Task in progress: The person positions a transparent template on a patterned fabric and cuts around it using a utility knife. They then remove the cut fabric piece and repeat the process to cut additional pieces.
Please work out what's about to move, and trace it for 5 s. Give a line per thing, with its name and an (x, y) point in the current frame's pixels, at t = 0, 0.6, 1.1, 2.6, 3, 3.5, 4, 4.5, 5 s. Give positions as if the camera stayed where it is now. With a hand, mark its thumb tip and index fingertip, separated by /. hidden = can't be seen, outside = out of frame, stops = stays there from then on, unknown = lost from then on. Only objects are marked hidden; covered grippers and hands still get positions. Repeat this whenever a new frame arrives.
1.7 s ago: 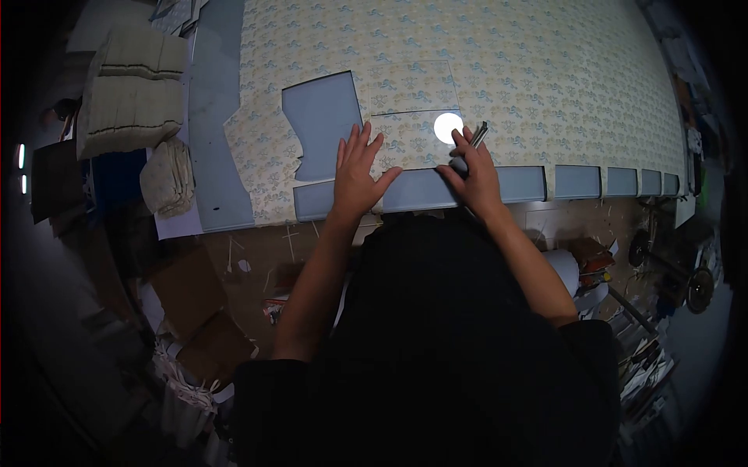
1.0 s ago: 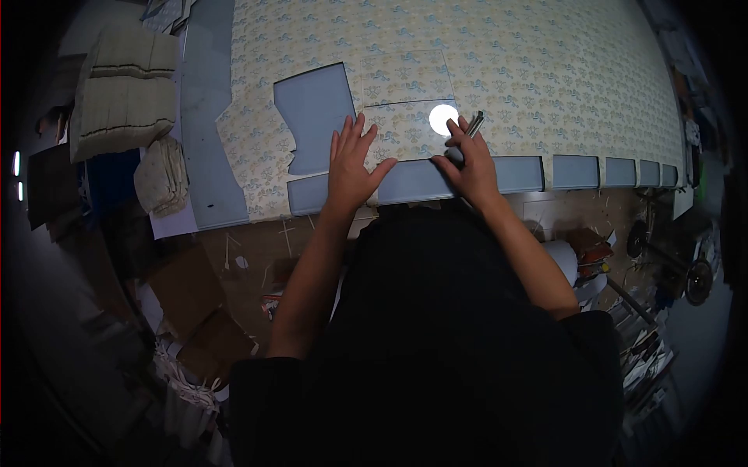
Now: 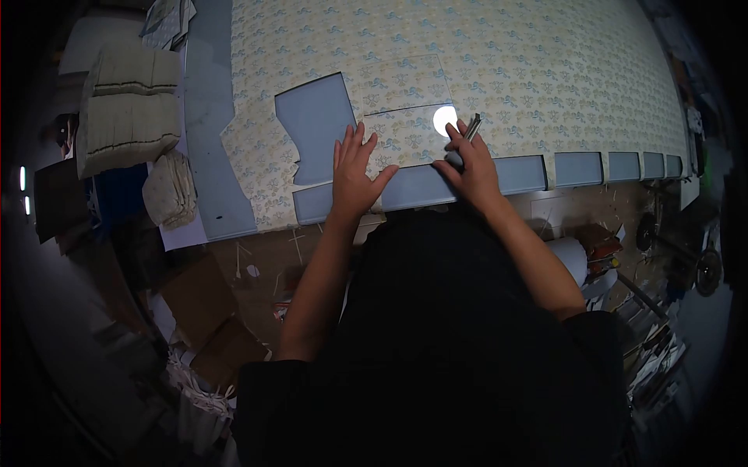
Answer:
utility knife: (466, 138) (465, 138) (490, 146) (464, 160) (465, 164) (473, 152) (472, 149) (479, 150) (473, 159)
right hand: (438, 164)/(450, 146) (437, 163)/(447, 128) (463, 152)/(477, 144) (464, 168)/(471, 160) (463, 169)/(467, 161) (475, 153)/(478, 147) (474, 150)/(476, 144) (475, 157)/(474, 147) (466, 159)/(477, 159)

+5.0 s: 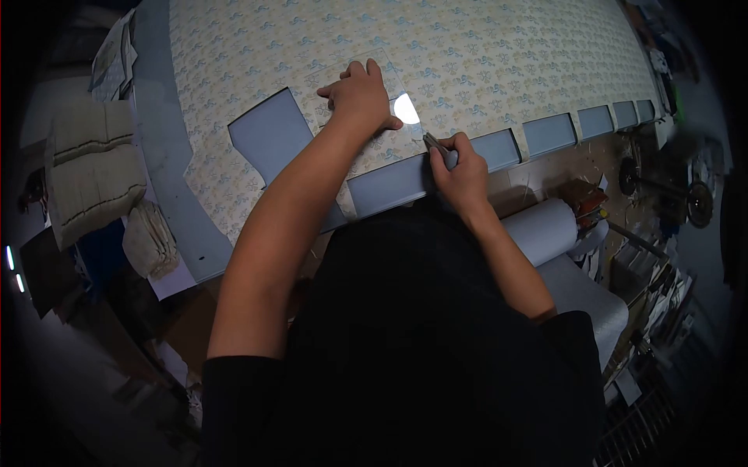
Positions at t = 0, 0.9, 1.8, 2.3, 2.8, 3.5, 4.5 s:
utility knife: (439, 148) (435, 148) (397, 56) (394, 50) (393, 36) (308, 64) (444, 125)
left hand: (396, 125)/(365, 61) (397, 124)/(365, 63) (395, 125)/(364, 62) (390, 126)/(359, 63) (389, 129)/(365, 63) (387, 131)/(366, 71) (383, 151)/(350, 97)
right hand: (432, 149)/(443, 147) (427, 147)/(440, 146) (392, 59)/(400, 49) (386, 53)/(394, 45) (394, 40)/(392, 32) (311, 73)/(307, 62) (445, 132)/(441, 127)

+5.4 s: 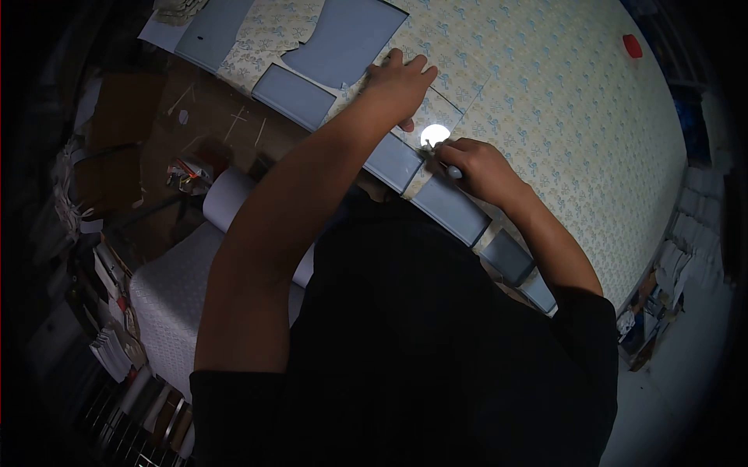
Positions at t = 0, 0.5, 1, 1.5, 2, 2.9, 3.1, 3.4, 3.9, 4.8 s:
utility knife: (443, 160) (440, 158) (428, 159) (399, 145) (371, 126) (363, 109) (361, 109) (362, 104) (410, 105) (383, 88)
left hand: (401, 125)/(433, 71) (401, 123)/(432, 70) (401, 123)/(431, 70) (395, 113)/(431, 68) (380, 102)/(435, 71) (394, 94)/(433, 74) (401, 90)/(432, 75) (397, 91)/(433, 71) (375, 88)/(422, 63) (379, 77)/(425, 65)
right hand: (455, 171)/(439, 162) (451, 168)/(438, 158) (427, 173)/(421, 155) (402, 157)/(398, 141) (369, 144)/(372, 124) (352, 119)/(365, 106) (350, 116)/(363, 104) (351, 110)/(366, 96) (389, 113)/(395, 103) (383, 98)/(376, 85)

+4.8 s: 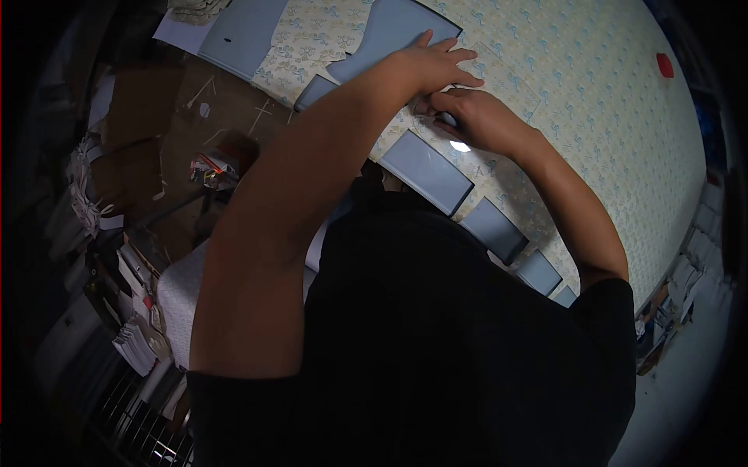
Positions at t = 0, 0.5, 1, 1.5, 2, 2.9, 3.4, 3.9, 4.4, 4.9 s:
utility knife: (441, 116) (430, 118) (429, 117) (439, 110) (433, 115) (434, 118) (431, 138) (423, 145) (414, 133) (413, 127)
left hand: (430, 96)/(477, 86) (428, 90)/(477, 85) (421, 94)/(477, 83) (417, 102)/(458, 84) (433, 90)/(464, 81) (434, 92)/(471, 82) (424, 96)/(479, 86) (435, 103)/(480, 96) (436, 104)/(482, 101) (445, 101)/(475, 97)
right hand: (441, 126)/(435, 112) (435, 123)/(426, 111) (429, 124)/(429, 112) (439, 118)/(431, 108) (431, 113)/(425, 117) (430, 124)/(427, 120) (430, 142)/(436, 137) (413, 144)/(423, 139) (408, 137)/(418, 127) (404, 127)/(418, 125)

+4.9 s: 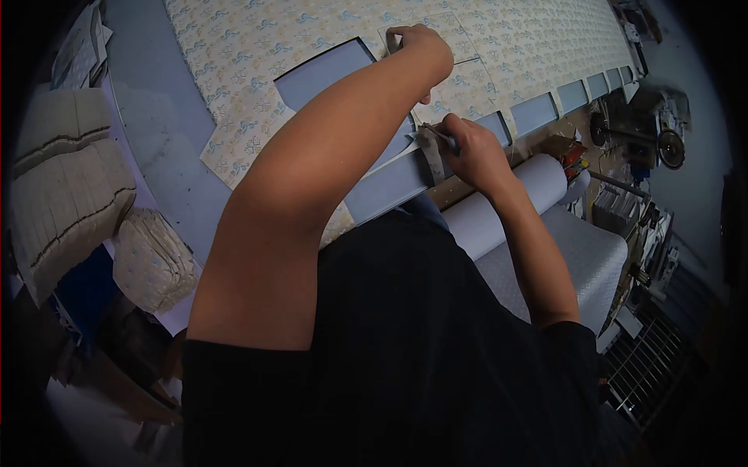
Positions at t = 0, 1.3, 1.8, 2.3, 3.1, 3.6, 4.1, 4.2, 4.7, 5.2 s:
transparent template: (438, 68) (441, 67) (441, 67) (439, 68) (438, 73) (490, 72) (531, 38) stops
utility knife: (443, 137) (433, 127) (429, 123) (417, 95) (388, 34) (480, 78) (522, 43) stops
cut patterned fabric piece: hidden hidden hidden hidden hidden (421, 78) (421, 78) (421, 78) (418, 70) (290, 108)
left hand: (419, 94)/(422, 65) (417, 102)/(415, 83) (414, 96)/(410, 80) (404, 75)/(398, 63) (396, 48)/(388, 42) (389, 39)/(395, 27) (431, 48)/(428, 26) (436, 50)/(425, 26) (430, 48)/(402, 25) (295, 121)/(265, 123)
right hand: (439, 143)/(443, 131) (429, 131)/(438, 124) (422, 125)/(432, 117) (410, 99)/(421, 88) (380, 38)/(395, 32) (471, 83)/(477, 64) (518, 47)/(521, 31) stops

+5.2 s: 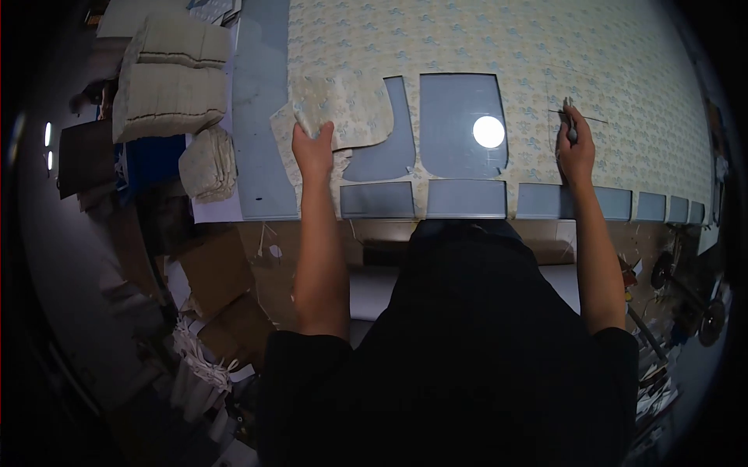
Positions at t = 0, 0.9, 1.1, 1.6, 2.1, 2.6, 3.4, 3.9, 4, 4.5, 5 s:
transparent template: (579, 116) (575, 115) (576, 115) (579, 117) (552, 119) (550, 122) (550, 123) stops
utility knife: (570, 120) (570, 121) (569, 122) (614, 140) (585, 149) (582, 156) (584, 160) stops
cut patterned fabric piece: (342, 112) (305, 134) stops
left hand: (330, 122)/(313, 115) (340, 159)/(323, 143) (334, 166)/(320, 155) (479, 157)/(462, 135) (536, 176)/(527, 138) (534, 178)/(526, 144) (536, 178)/(525, 146) stops
right hand: (564, 125)/(569, 107) (565, 124)/(568, 108) (565, 125)/(567, 107) (599, 153)/(605, 132) (570, 169)/(579, 149) (561, 178)/(573, 160) (561, 180)/(574, 164) (560, 183)/(574, 167) (560, 183)/(574, 167) (562, 183)/(575, 158) (562, 185)/(578, 152)

